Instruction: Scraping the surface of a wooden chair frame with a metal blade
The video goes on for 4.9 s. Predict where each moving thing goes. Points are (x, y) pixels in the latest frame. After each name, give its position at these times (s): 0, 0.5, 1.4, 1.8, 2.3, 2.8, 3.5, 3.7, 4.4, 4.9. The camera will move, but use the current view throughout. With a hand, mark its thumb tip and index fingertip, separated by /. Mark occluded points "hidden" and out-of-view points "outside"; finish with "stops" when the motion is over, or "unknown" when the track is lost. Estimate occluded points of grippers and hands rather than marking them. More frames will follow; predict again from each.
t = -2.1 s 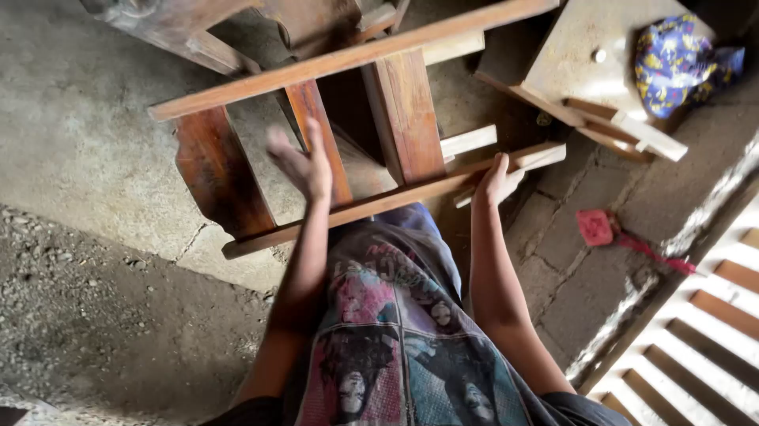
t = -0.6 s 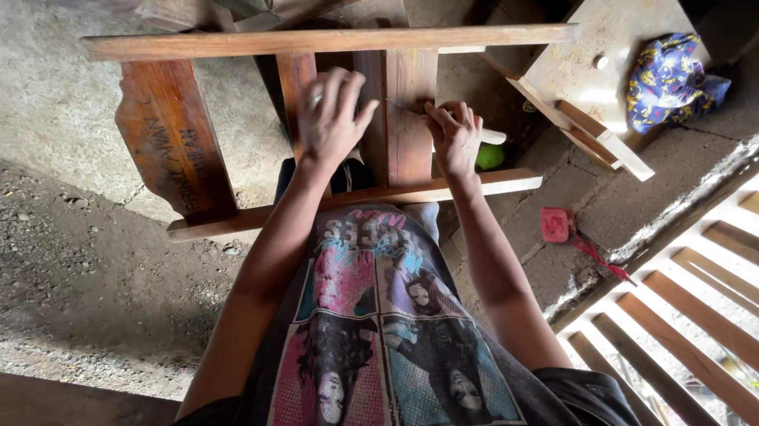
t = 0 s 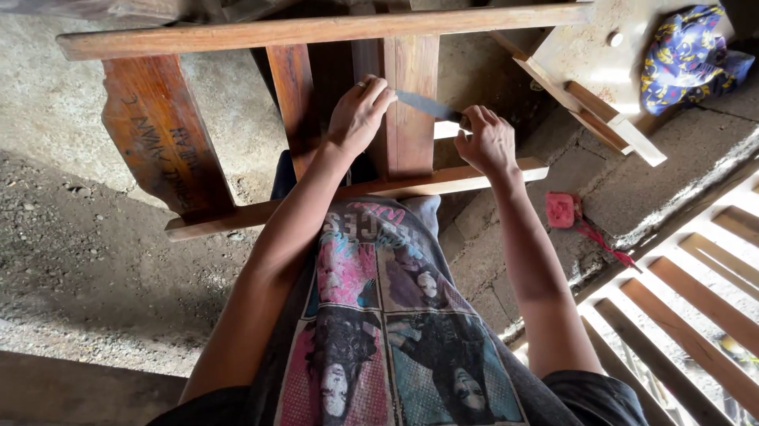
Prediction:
metal knife with pale handle: (441, 111) (428, 119) (428, 124) (424, 116) (422, 122) (415, 87) (420, 91) (419, 70) (422, 115) (402, 117)
left hand: (393, 95)/(384, 101) (385, 104)/(379, 119) (377, 103)/(378, 117) (370, 95)/(369, 112) (364, 109)/(368, 119) (360, 65)/(362, 86) (366, 80)/(367, 98) (361, 56)/(364, 70) (368, 100)/(367, 117) (366, 95)/(362, 104)
right hand: (466, 132)/(468, 125) (456, 120)/(464, 126) (464, 107)/(465, 134) (460, 103)/(462, 129) (460, 107)/(464, 129) (459, 78)/(463, 96) (463, 79)/(467, 96) (464, 60)/(466, 74) (462, 105)/(467, 124) (445, 116)/(441, 132)

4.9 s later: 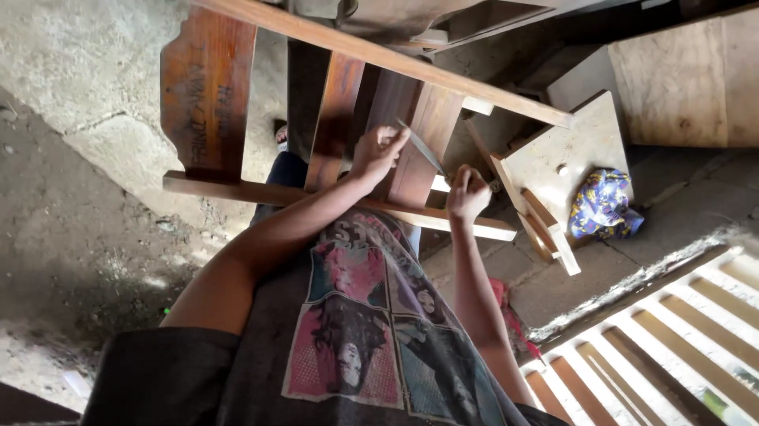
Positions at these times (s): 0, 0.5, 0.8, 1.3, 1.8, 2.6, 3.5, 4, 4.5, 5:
wooden chair frame: (362, 133) (367, 126) (378, 131) (367, 122) (367, 123) (358, 123) (360, 125) (362, 124) (361, 125) (370, 131)
metal knife with pale handle: (431, 157) (453, 113) (442, 89) (439, 106) (435, 127) (440, 112) (436, 107) (427, 114) (429, 100) (429, 93)
left hand: (413, 129)/(398, 136) (444, 112)/(428, 122) (432, 92)/(430, 69) (422, 106)/(428, 101) (416, 121)/(429, 119) (421, 106)/(434, 104) (415, 99)/(426, 101) (408, 102)/(420, 106) (408, 92)/(421, 95) (408, 90)/(421, 88)
right hand: (465, 169)/(455, 180) (522, 229)/(508, 237) (490, 210)/(483, 217) (490, 211)/(488, 222) (489, 214)/(486, 225) (485, 213)/(481, 221) (488, 209)/(487, 221) (492, 209)/(492, 220) (494, 209)/(493, 222) (503, 212)/(494, 226)

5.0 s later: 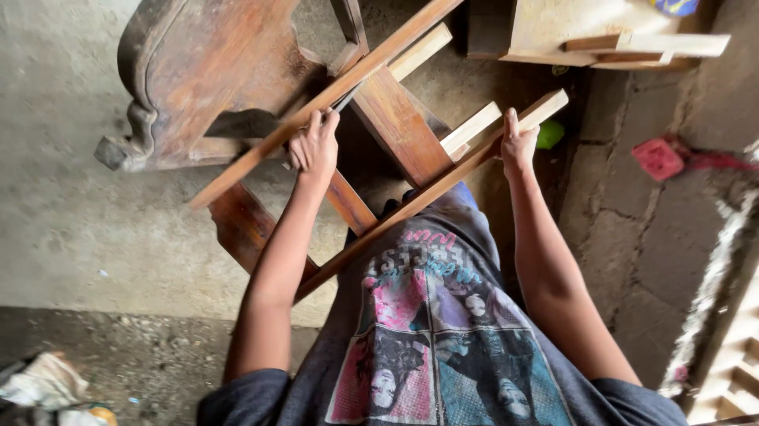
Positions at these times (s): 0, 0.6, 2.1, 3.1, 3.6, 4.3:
metal knife with pale handle: (338, 106) (332, 111) (331, 116) (329, 125) (341, 127) (348, 128)
left hand: (325, 120)/(329, 110) (326, 128)/(333, 116) (315, 128)/(317, 126) (316, 137)/(317, 139) (328, 140)/(328, 140) (332, 141)/(333, 141)
right hand: (505, 105)/(523, 120) (497, 114)/(502, 124) (494, 112)/(508, 122) (490, 111)/(503, 120) (492, 117)/(501, 127) (489, 118)/(499, 129)

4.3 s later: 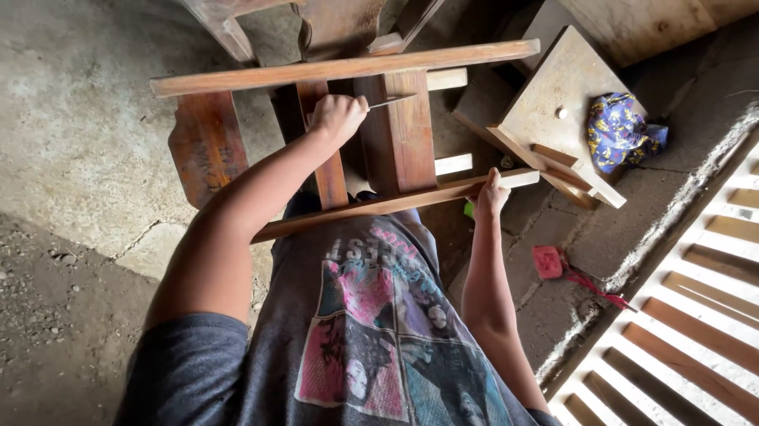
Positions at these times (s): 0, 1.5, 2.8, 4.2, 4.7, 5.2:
metal knife with pale handle: (376, 105) (380, 86) (383, 96) (391, 86) stops
left hand: (353, 108)/(355, 108) (375, 92)/(361, 92) (382, 104)/(364, 101) (383, 93)/(365, 95) (381, 94)/(363, 96) (379, 98)/(360, 100)
right hand: (491, 167)/(490, 180) (496, 165)/(495, 175) (498, 165)/(500, 176) stops

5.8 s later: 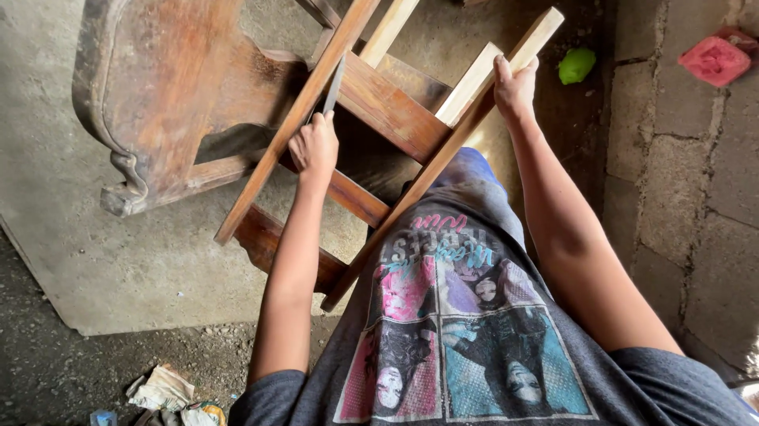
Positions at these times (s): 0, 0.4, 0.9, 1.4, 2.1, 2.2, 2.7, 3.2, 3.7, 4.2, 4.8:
metal knife with pale handle: (331, 98) (370, 128) (393, 134) (379, 134) (358, 113) (339, 99) (334, 99) (344, 100) (377, 123) (373, 119) (396, 129)
left hand: (331, 113)/(323, 128) (369, 138)/(355, 146) (389, 147)/(375, 153) (377, 145)/(364, 156) (357, 126)/(347, 141) (337, 113)/(329, 130) (332, 114)/(324, 126) (343, 113)/(335, 129) (374, 133)/(361, 145) (371, 130)/(360, 146) (392, 142)/(381, 154)

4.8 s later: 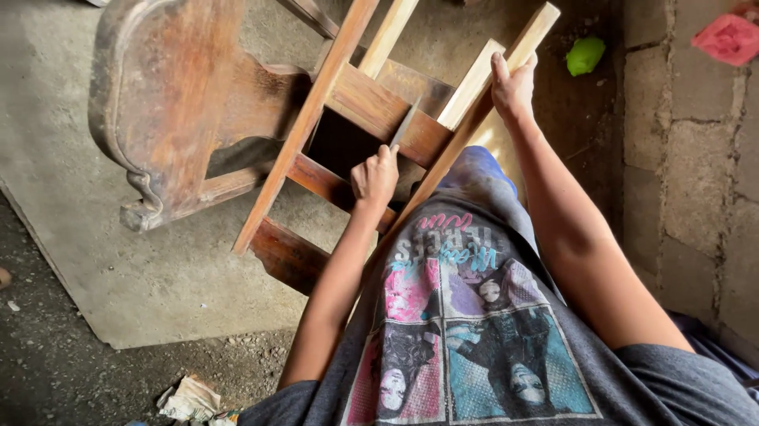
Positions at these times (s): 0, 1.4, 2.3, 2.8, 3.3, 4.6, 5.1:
metal knife with pale handle: (400, 134) (355, 95) (403, 136) (400, 141) (399, 134) (381, 133) (328, 152)
left hand: (396, 147)/(386, 159) (355, 111)/(346, 125) (398, 150)/(385, 158) (398, 154)/(387, 167) (393, 153)/(386, 156) (374, 153)/(377, 154) (331, 164)/(347, 175)
right hand: (498, 52)/(519, 50) (498, 55)/(520, 48) (497, 53)/(518, 46) (499, 53)/(518, 50) (494, 51)/(521, 49) (478, 61)/(512, 60) (474, 63)/(536, 35)

